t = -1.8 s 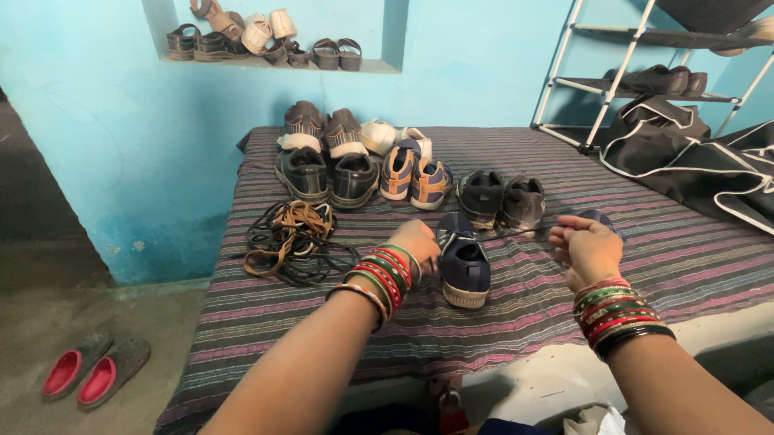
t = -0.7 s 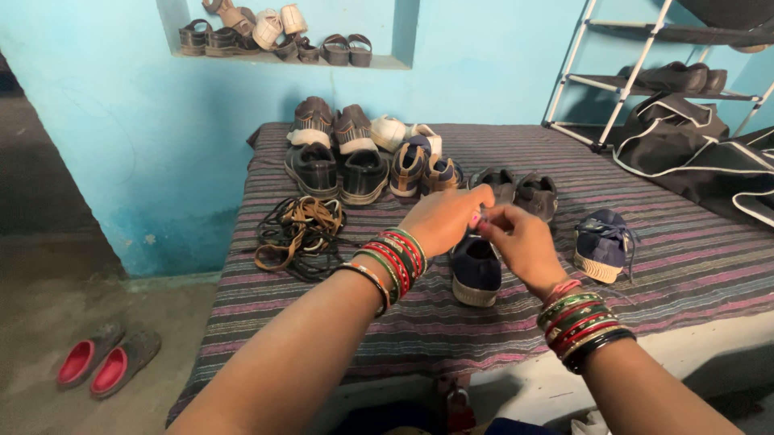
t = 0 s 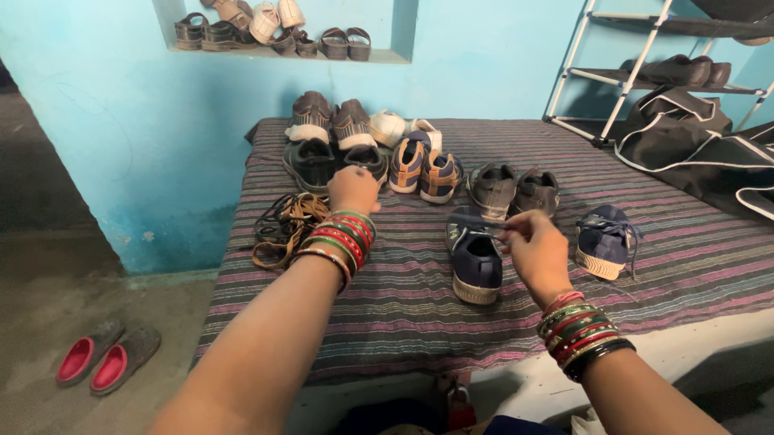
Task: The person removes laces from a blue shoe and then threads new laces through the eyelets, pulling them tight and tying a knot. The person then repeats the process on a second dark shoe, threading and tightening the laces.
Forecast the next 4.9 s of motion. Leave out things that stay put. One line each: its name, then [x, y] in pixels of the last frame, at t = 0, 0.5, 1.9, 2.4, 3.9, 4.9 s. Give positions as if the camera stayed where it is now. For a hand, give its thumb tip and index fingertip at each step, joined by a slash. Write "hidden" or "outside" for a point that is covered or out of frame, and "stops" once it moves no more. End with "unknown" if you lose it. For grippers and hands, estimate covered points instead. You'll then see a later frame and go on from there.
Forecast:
navy blue sneaker: [474, 257] [474, 257] [491, 270] [486, 267] [489, 269] [493, 263]
navy blue shoelace: [472, 225] [477, 231] [497, 242] [492, 244] [539, 280] [511, 254]
left hand: [371, 178]/[377, 182] [454, 195]/[465, 192] [489, 235]/[490, 238] [488, 239]/[481, 237] [472, 237]/[470, 229] [471, 237]/[472, 231]
right hand: [513, 228]/[511, 222] [488, 237]/[485, 231] [505, 248]/[504, 240] [502, 246]/[493, 238] [676, 259]/[664, 253] [521, 261]/[523, 264]

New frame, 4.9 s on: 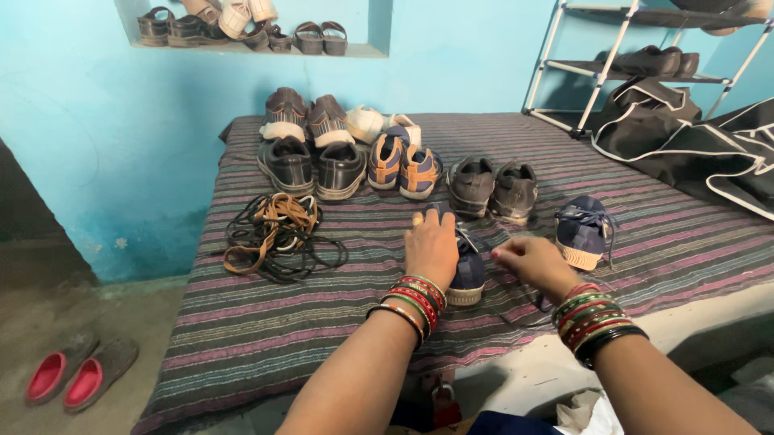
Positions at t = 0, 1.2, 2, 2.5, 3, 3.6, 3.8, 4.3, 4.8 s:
navy blue sneaker: [464, 261] [454, 247] [454, 247] [446, 265] [443, 262] [442, 262] [444, 261] [447, 259] [449, 257]
navy blue shoelace: [487, 248] [531, 290] [453, 218] [444, 232] [430, 241] stops
left hand: [447, 233]/[447, 227] [517, 196]/[529, 214] [450, 205]/[452, 201] [434, 240]/[436, 233] [425, 241]/[424, 246] [429, 241]/[428, 244] [427, 238]/[432, 239] [434, 241]/[432, 239] [366, 211]/[369, 213]
right hand: [498, 255]/[500, 257] [579, 171]/[558, 169] [457, 214]/[456, 201] [449, 230]/[447, 224] [443, 246]/[444, 242] [441, 243]/[445, 240] [441, 244]/[447, 242] [443, 246]/[447, 241] [441, 247]/[465, 215]

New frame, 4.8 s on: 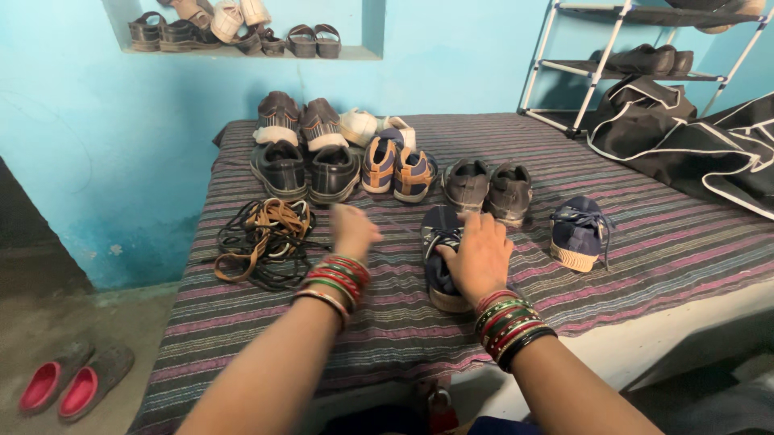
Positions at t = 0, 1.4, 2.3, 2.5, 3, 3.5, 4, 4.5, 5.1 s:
navy blue shoelace: [429, 244] [449, 232] [493, 197] [486, 207] [457, 214] [460, 220] [460, 218] [458, 234] [451, 238]
left hand: [363, 212]/[366, 215] [414, 218]/[413, 241] [496, 206]/[494, 200] [482, 195]/[483, 183] [451, 195]/[461, 197] [457, 205]/[459, 196] [448, 189]/[447, 187] [377, 241]/[376, 223] [435, 235]/[424, 238]
right hand: [438, 248]/[462, 216] [497, 237]/[502, 248] [506, 162]/[492, 158] [510, 156]/[496, 156] [474, 221]/[473, 218] [472, 213]/[470, 199] [489, 198]/[490, 198] [561, 249]/[570, 250] [473, 248]/[476, 240]

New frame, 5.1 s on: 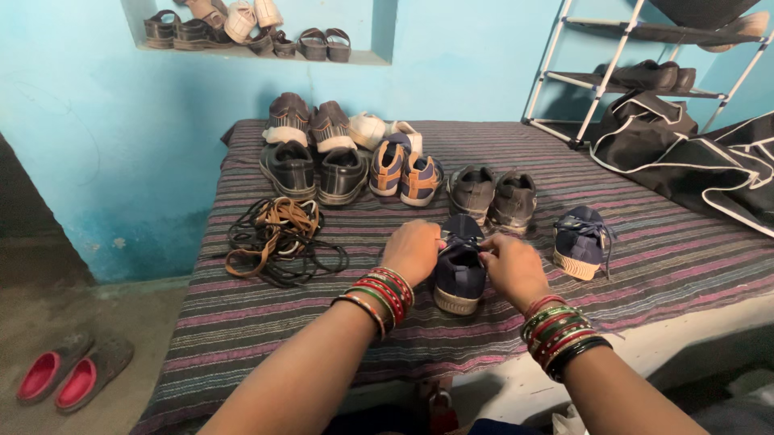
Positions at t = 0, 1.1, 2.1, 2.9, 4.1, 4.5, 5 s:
navy blue sneaker: [460, 266] [460, 266] [460, 266] [460, 266] [480, 265] [525, 218] [581, 172]
navy blue sneaker: [580, 242] [580, 242] [580, 242] [580, 242] [593, 239] [577, 227] [612, 193]
navy blue shoelace: [461, 244] [472, 235] [473, 249] [486, 246] [488, 244] [527, 206] [586, 177]
left hand: [446, 241]/[435, 243] [458, 233]/[474, 223] [469, 243]/[466, 235] [479, 246]/[484, 245] [470, 295]/[467, 257] [521, 265]/[508, 232] [584, 223]/[576, 198]
right hand: [482, 255]/[485, 247] [481, 244]/[472, 238] [475, 246]/[476, 242] [482, 253]/[487, 240] [566, 265]/[591, 251] [547, 264]/[584, 229] [597, 215]/[624, 198]

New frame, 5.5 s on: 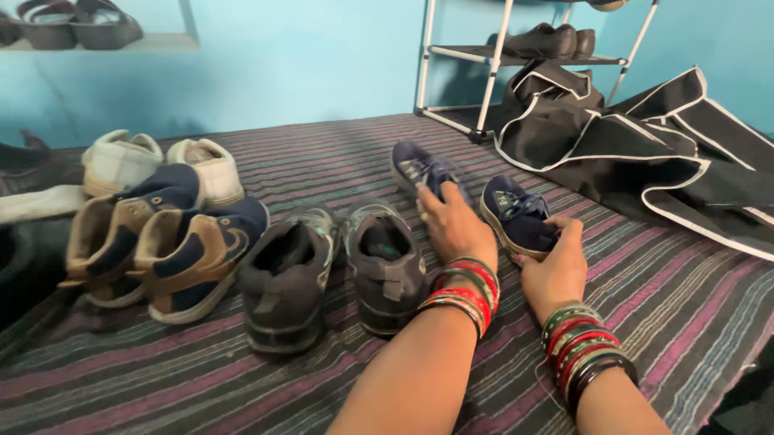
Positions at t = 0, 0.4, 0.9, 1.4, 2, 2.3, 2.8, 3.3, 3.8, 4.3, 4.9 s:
navy blue sneaker: [426, 175] [432, 182] [434, 146] [450, 174] [466, 173] [468, 172] [460, 179] [550, 273] stops
navy blue sneaker: [520, 217] [490, 188] [480, 200] [516, 180] [511, 183] [505, 176] [495, 176] [552, 218] stops
navy blue shoelace: [435, 170] [440, 177] [431, 143] [453, 159] [474, 174] [476, 174] [472, 177] [510, 213] stops
dark grey sports shoe: [385, 266] [385, 266] [385, 266] [385, 266] [385, 266] [385, 266] [385, 266] [385, 266] [490, 234] [556, 300] [411, 394]
bundle of black and tan shoelaces: outside outside outside outside outside outside outside outside outside outside [289, 316]
left hand: [460, 208]/[451, 187] [473, 219]/[439, 183] [463, 196]/[449, 182] [513, 210]/[507, 172] [497, 217]/[479, 186] [511, 225]/[493, 180] [505, 218]/[485, 191] [515, 264]/[503, 239] [522, 262]/[522, 255] [544, 289]/[544, 276] [328, 287]/[325, 265]
right hand: [519, 255]/[555, 223] [499, 229]/[514, 193] [490, 226]/[504, 178] [528, 201]/[558, 184] [536, 211]/[552, 203] [528, 197]/[523, 201] [509, 209]/[521, 198] [515, 247]/[529, 228] [544, 274]/[546, 259] [578, 276]/[566, 284] [550, 296]/[546, 281]

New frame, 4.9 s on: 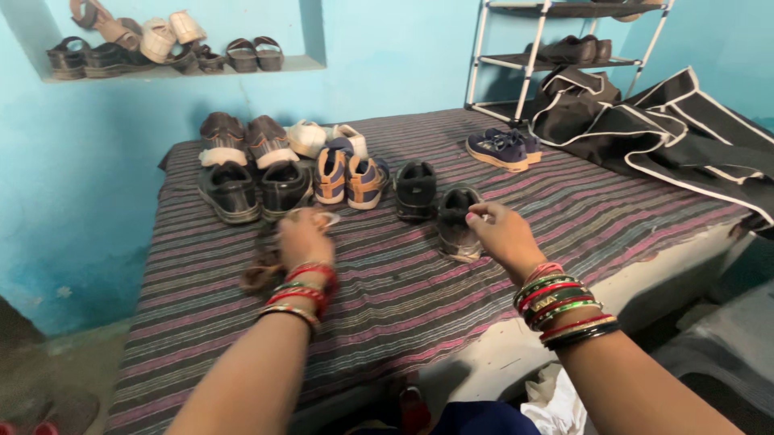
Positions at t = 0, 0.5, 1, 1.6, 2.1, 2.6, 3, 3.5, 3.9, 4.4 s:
bundle of black and tan shoelaces: [288, 245] [541, 182] [515, 275] [519, 277] [522, 285] [490, 293] [502, 285] [502, 299] [502, 288] [506, 295]
left hand: [315, 230]/[312, 214] [539, 158]/[531, 138] [469, 203]/[468, 199] [502, 274]/[515, 267] [493, 277]/[492, 267] [482, 270]/[484, 263] [456, 263]/[463, 259] [446, 254]/[447, 246] [449, 255]/[451, 249] [394, 215]/[407, 214]
right hand: [471, 218]/[472, 212] [510, 237]/[523, 209] [570, 261]/[583, 245] [558, 288]/[561, 255] [589, 275]/[607, 249] [531, 260]/[524, 262] [654, 232]/[649, 223] [616, 272]/[610, 242] [511, 291]/[517, 277] [516, 301]/[528, 275]

